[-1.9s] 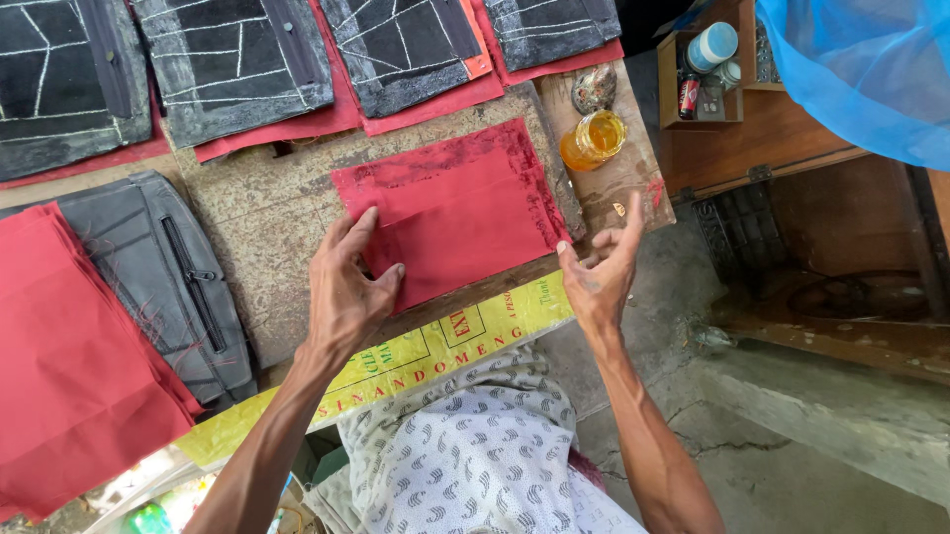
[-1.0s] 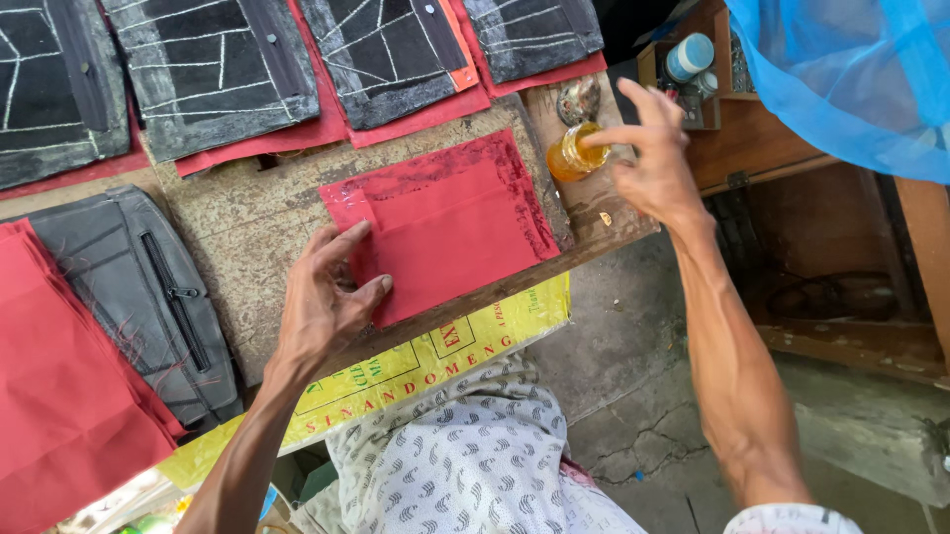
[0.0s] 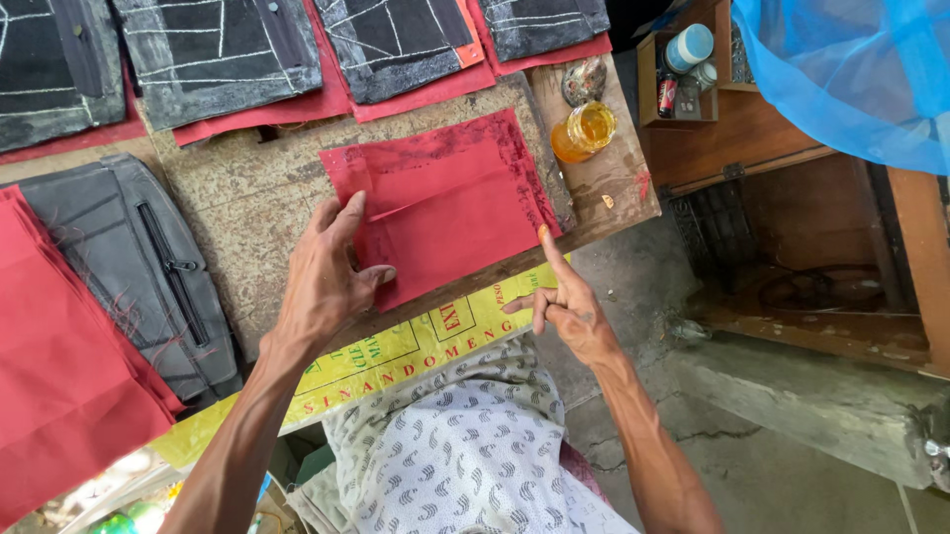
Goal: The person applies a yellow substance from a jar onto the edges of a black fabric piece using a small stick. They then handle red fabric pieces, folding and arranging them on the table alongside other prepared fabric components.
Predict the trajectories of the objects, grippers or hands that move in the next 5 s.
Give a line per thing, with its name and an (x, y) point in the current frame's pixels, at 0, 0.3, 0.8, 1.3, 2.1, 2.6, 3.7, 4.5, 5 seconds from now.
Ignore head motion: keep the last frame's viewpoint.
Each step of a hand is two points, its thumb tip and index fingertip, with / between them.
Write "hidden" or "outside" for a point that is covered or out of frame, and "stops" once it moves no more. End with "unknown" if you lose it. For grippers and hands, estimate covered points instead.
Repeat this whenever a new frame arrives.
red fabric piece: (442, 208) (438, 217) (443, 221) (444, 220) (462, 221) hidden outside outside outside
left hand: (390, 277)/(362, 195) (389, 277)/(357, 194) (387, 261)/(352, 188) (366, 231)/(312, 168) (398, 223)/(333, 134) outside outside (555, 48)/(546, 45) outside
right hand: (551, 315)/(544, 231) (533, 320)/(538, 235) (502, 311)/(508, 245) (436, 356)/(388, 290) (562, 275)/(559, 212) outside (611, 32)/outside (627, 15)/outside (674, 8)/outside

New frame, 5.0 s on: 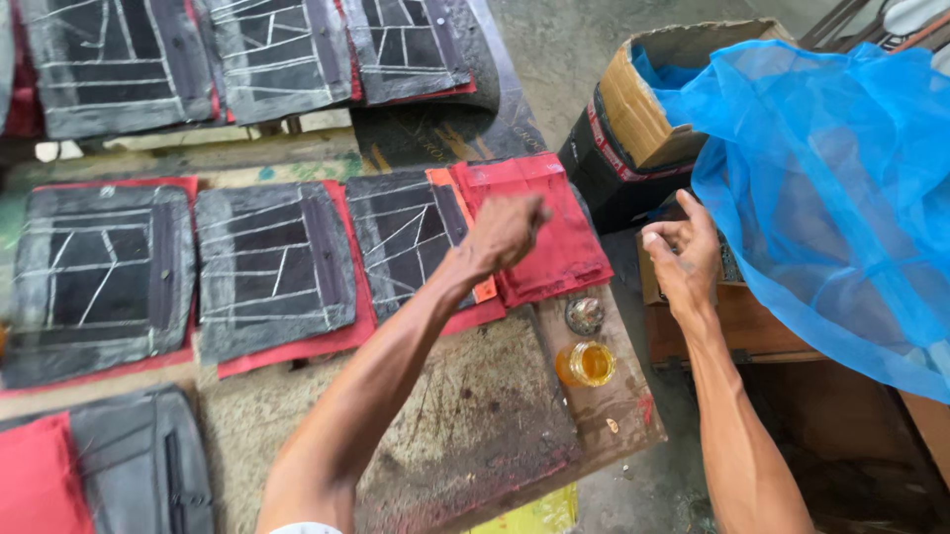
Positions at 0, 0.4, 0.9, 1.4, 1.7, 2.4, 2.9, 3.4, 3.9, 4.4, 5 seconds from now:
red fabric piece: (33, 482) (33, 482) outside (90, 467) (384, 449) (448, 393) (470, 394) stops
left hand: (546, 212)/(535, 212) outside/(7, 429) outside outside (375, 517)/(363, 484) (370, 462)/(333, 418) (410, 475)/(387, 403) (406, 473)/(381, 400) (403, 476)/(385, 406) (402, 471)/(389, 406) (392, 479)/(382, 393)
right hand: (651, 237)/(681, 194) (614, 363)/(618, 314) (418, 461)/(407, 416) (431, 463)/(429, 387) (470, 405)/(473, 344) (526, 443)/(559, 347) (550, 413)/(592, 359) (595, 443)/(604, 400) (628, 373)/(590, 340) (634, 366)/(605, 336) (572, 501)/(566, 425)

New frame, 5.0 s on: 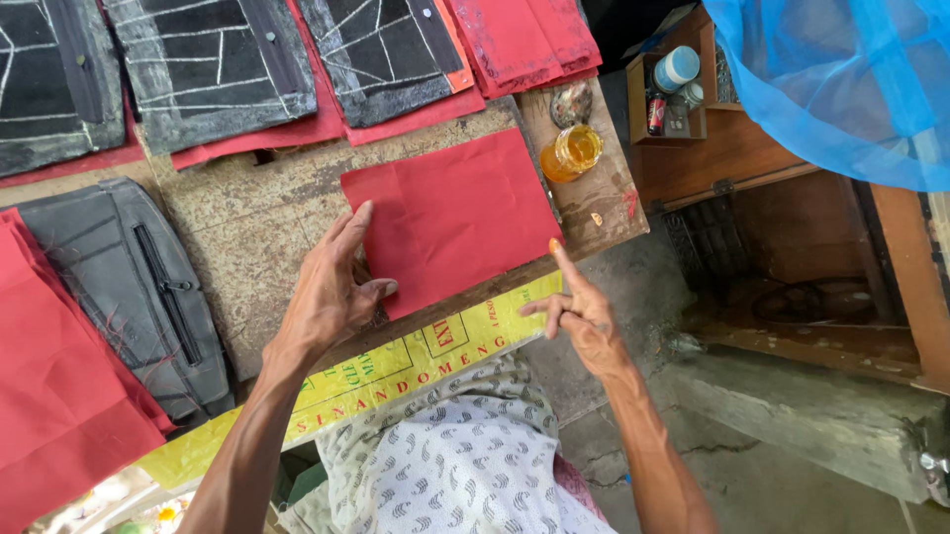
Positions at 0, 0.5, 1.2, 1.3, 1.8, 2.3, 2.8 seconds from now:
red fabric piece: (453, 220) (451, 220) (452, 222) (451, 221) (460, 221) (458, 222) (493, 199)
left hand: (388, 286)/(370, 202) (378, 280)/(358, 201) (375, 258)/(356, 199) (373, 255)/(355, 197) (395, 196)/(391, 176) (420, 180)/(443, 180) (479, 218)/(549, 149)
right hand: (561, 310)/(557, 241) (508, 327)/(510, 257) (532, 309)/(524, 242) (488, 314)/(472, 260) (472, 326)/(450, 269) (536, 301)/(520, 251) (624, 172)/(585, 161)

